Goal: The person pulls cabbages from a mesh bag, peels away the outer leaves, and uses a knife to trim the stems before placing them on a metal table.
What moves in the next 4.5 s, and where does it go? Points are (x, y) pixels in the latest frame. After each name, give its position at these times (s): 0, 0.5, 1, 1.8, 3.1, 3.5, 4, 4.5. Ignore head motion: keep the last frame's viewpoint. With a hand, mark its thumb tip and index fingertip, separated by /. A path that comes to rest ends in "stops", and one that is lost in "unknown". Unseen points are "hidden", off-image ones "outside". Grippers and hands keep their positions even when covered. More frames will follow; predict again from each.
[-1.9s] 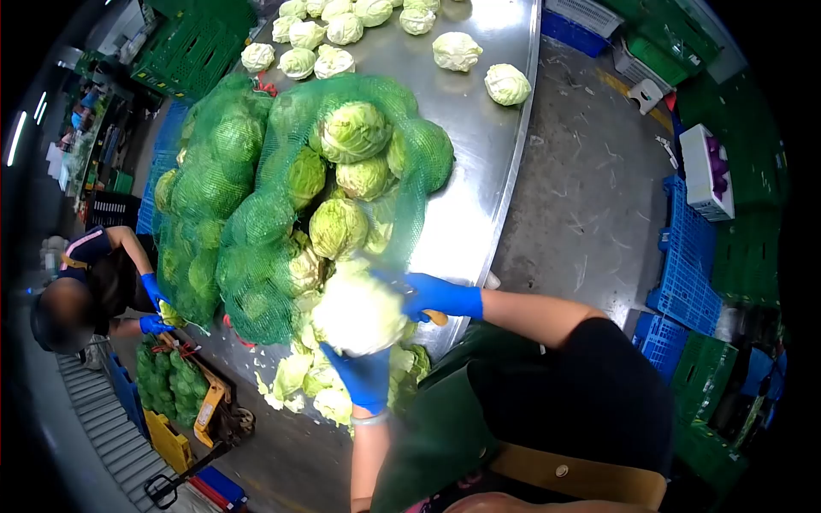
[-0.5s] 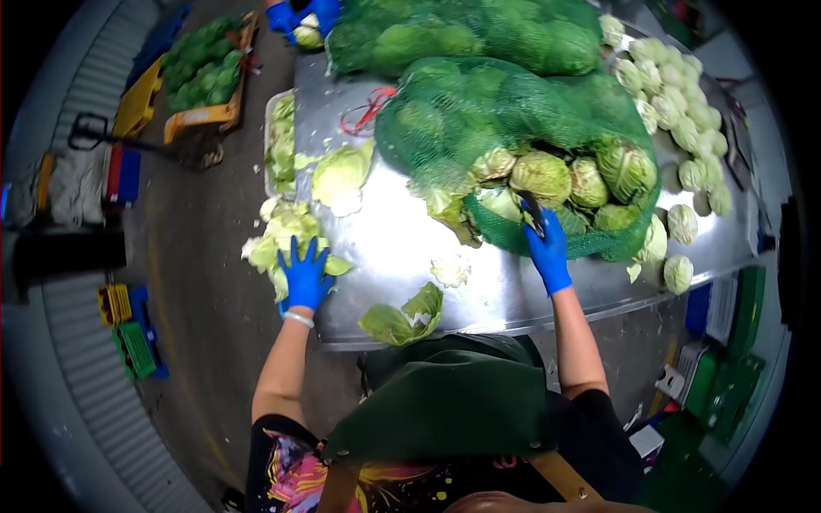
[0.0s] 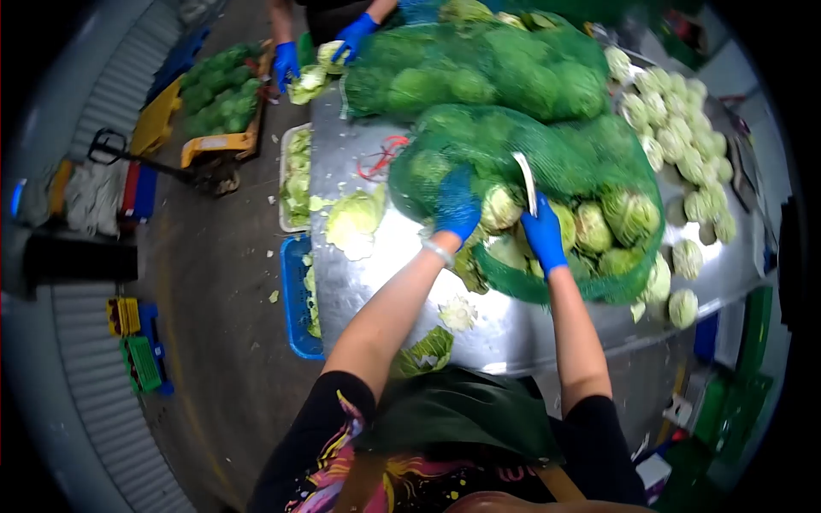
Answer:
curved knife: (529, 187) (526, 196) (515, 306) (426, 311) hidden (437, 302) (431, 310) (434, 279)
cabbage head: (500, 208) (497, 216) (484, 305) (390, 318) (399, 294) (388, 315) (411, 333) (413, 321)
left hand: (475, 196)/(467, 166) (499, 188)/(484, 176) (461, 319)/(434, 293) (393, 343)/(357, 303) (410, 303)/(380, 263) (390, 337)/(357, 292) (402, 342)/(389, 304) (411, 327)/(385, 305)
right hand: (524, 211)/(532, 190) (514, 224)/(534, 198) (506, 326)/(516, 294) (436, 329)/(424, 307) (435, 314)/(433, 310) (449, 321)/(449, 316) (442, 320)/(433, 305) (446, 299)/(444, 285)

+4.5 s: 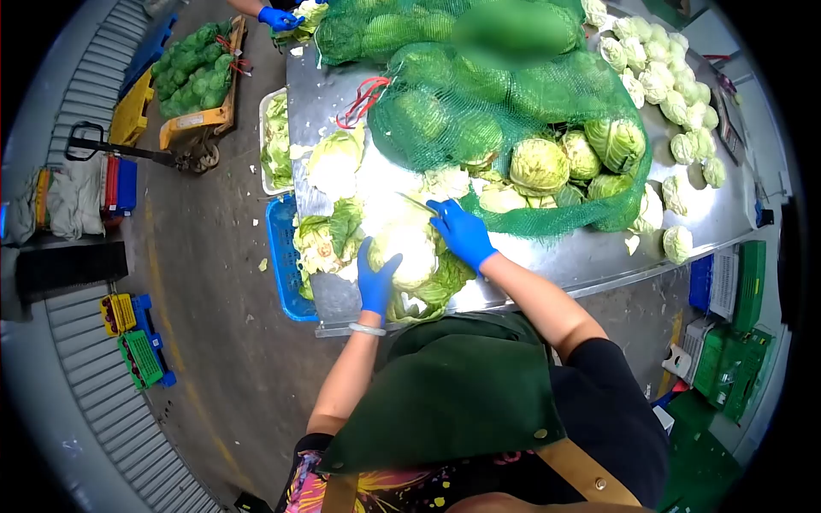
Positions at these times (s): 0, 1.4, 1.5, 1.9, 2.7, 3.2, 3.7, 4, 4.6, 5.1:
curved knife: (421, 206) (402, 233) (408, 218) (406, 218) (445, 207) (428, 225) (433, 193) (476, 199) (419, 226) (439, 193)
cabbage head: (403, 254) (401, 262) (408, 251) (406, 261) (419, 256) (401, 249) (417, 238) (407, 259) (410, 236) (421, 227)
left hand: (401, 259)/(373, 240) (413, 261)/(377, 241) (419, 250)/(380, 233) (408, 266)/(375, 250) (424, 262)/(386, 238) (414, 263)/(367, 230) (425, 261)/(379, 221) (409, 291)/(382, 231) (428, 249)/(374, 219) (435, 250)/(388, 216)
right hand: (435, 225)/(431, 212) (423, 248)/(415, 229) (425, 232)/(422, 219) (417, 232)/(418, 217) (454, 220)/(453, 208) (439, 243)/(434, 225) (444, 209)/(446, 196) (478, 224)/(486, 207) (448, 242)/(435, 224) (454, 205)/(450, 192)

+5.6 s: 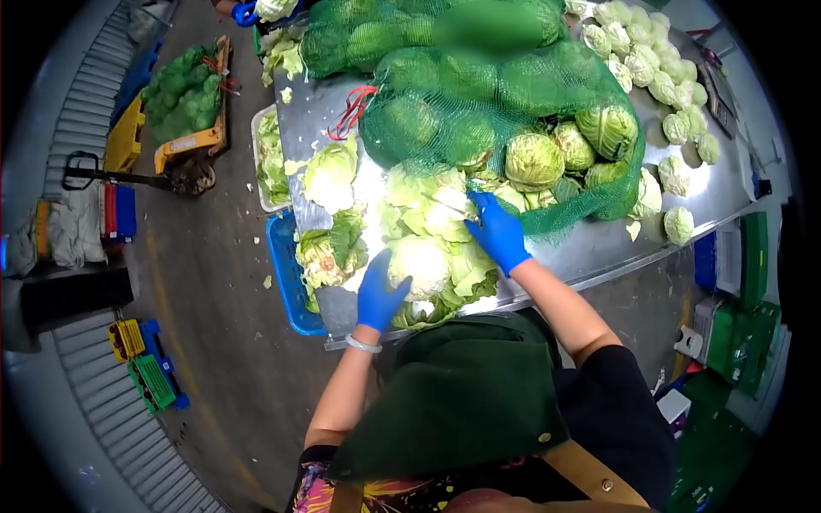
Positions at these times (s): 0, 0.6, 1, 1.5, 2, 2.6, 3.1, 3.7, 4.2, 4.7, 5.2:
curved knife: (453, 209) (429, 240) (426, 232) (427, 235) (426, 234) (419, 262) (404, 225) (395, 247) (431, 195) (422, 231) (406, 232)
cabbage head: (417, 267) (415, 268) (418, 264) (424, 269) (425, 271) (420, 279) (422, 266) (416, 253) (417, 223) (414, 243) (406, 236)
left hand: (410, 282)/(387, 251) (369, 250)/(368, 237) (414, 272)/(397, 234) (360, 239)/(365, 231) (401, 252)/(394, 237) (407, 276)/(382, 267) (408, 292)/(376, 243) (378, 269)/(353, 237) (373, 271)/(368, 243) (425, 276)/(377, 242) (427, 262)/(378, 236)
right hand: (469, 221)/(473, 195) (430, 271)/(432, 242) (429, 267)/(434, 238) (434, 272)/(436, 244) (433, 275)/(438, 244) (424, 271)/(421, 261) (418, 268)/(417, 231) (406, 275)/(407, 233) (419, 240)/(416, 211) (447, 248)/(434, 232) (444, 246)/(420, 224)

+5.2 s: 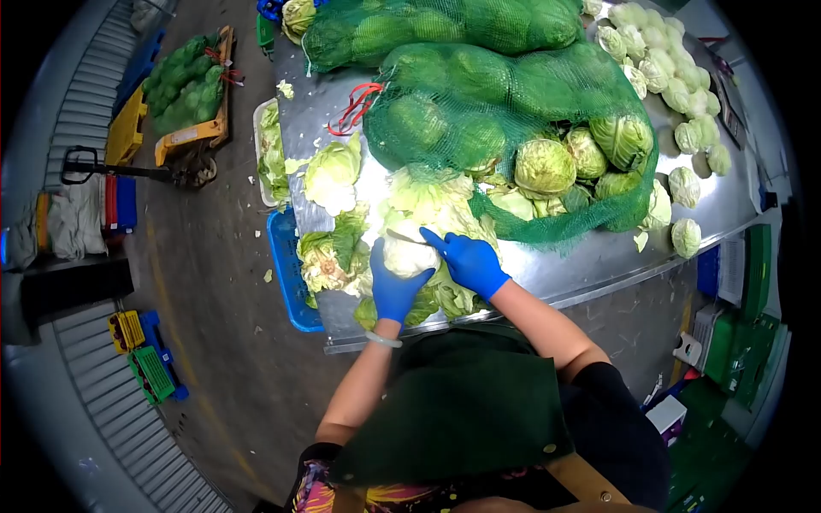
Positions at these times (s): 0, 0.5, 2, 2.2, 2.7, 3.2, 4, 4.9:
curved knife: (410, 240) (426, 212) (436, 213) (430, 256) (577, 313) (652, 274) (578, 148) (468, 282)
cabbage head: (410, 250) (410, 276) (377, 291) (398, 291) (596, 279) (678, 250) (694, 236) (694, 236)
cabbage head: (544, 167) (544, 167) (544, 167) (544, 167) (544, 167) (544, 167) (544, 167) (408, 243)
pile of loose cabbage leaves: (410, 231) (410, 231) (410, 231) (410, 231) (442, 245) (421, 239) (306, 221) (303, 216)
left hand: (431, 271)/(380, 242) (415, 306)/(378, 264) (379, 304)/(371, 271) (410, 306)/(398, 273) (513, 296)/(519, 273) (499, 304)/(523, 274) (332, 262)/(328, 231) (423, 282)/(405, 255)
right hand: (449, 255)/(425, 231) (429, 223)/(439, 207) (424, 261)/(420, 228) (429, 300)/(419, 245) (582, 297)/(585, 271) (668, 272)/(670, 259) (574, 176)/(578, 149) (476, 283)/(458, 258)

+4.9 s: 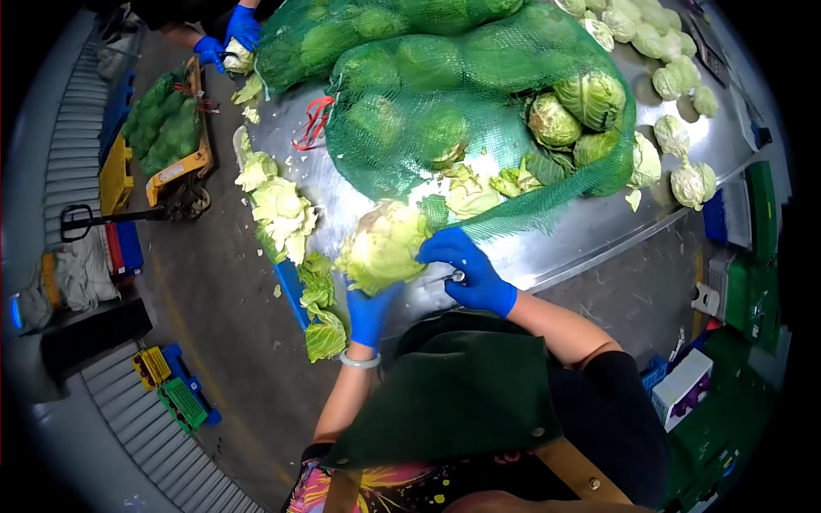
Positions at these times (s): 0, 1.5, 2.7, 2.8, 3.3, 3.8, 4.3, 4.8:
curved knife: (439, 278) (448, 261) (389, 266) (408, 257) (399, 235) (407, 240) (393, 248) (419, 194)
cabbage head: (384, 246) (397, 262) (397, 286) (397, 275) (407, 266) (399, 267) (392, 263) (397, 282)
left hand: (400, 283)/(381, 259) (407, 279)/(359, 244) (396, 300)/(354, 267) (392, 290)/(355, 273) (411, 276)/(380, 252) (393, 271)/(365, 260) (394, 257)/(365, 254) (397, 297)/(368, 274)
right hand: (449, 278)/(423, 257) (455, 272)/(453, 263) (406, 282)/(395, 248) (405, 281)/(403, 247) (401, 243)/(395, 228) (419, 246)/(412, 229) (408, 251)/(390, 234) (419, 221)/(426, 194)

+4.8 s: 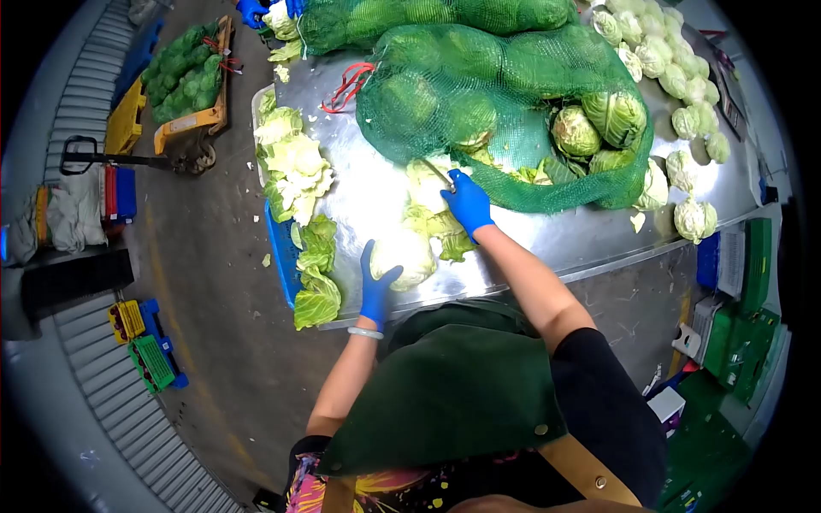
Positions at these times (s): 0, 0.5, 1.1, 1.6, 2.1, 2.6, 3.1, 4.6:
curved knife: (439, 174) (434, 208) (423, 223) (423, 209) (396, 215) (413, 193) (425, 220) (405, 223)
cabbage head: (402, 258) (387, 256) (379, 260) (404, 241) (392, 241) (396, 253) stops
left hand: (402, 270)/(375, 243) (375, 269)/(359, 250) (353, 258)/(386, 252) (418, 265)/(384, 219) (412, 235)/(362, 212) (406, 277)/(365, 239) (404, 270)/(356, 244) (384, 277)/(378, 274)
right hand: (435, 200)/(446, 176) (440, 241)/(438, 229) (420, 255)/(423, 217) (421, 232)/(417, 211) (431, 229)/(408, 208) (404, 206)/(416, 188) (421, 236)/(423, 219) (403, 255)/(413, 228)

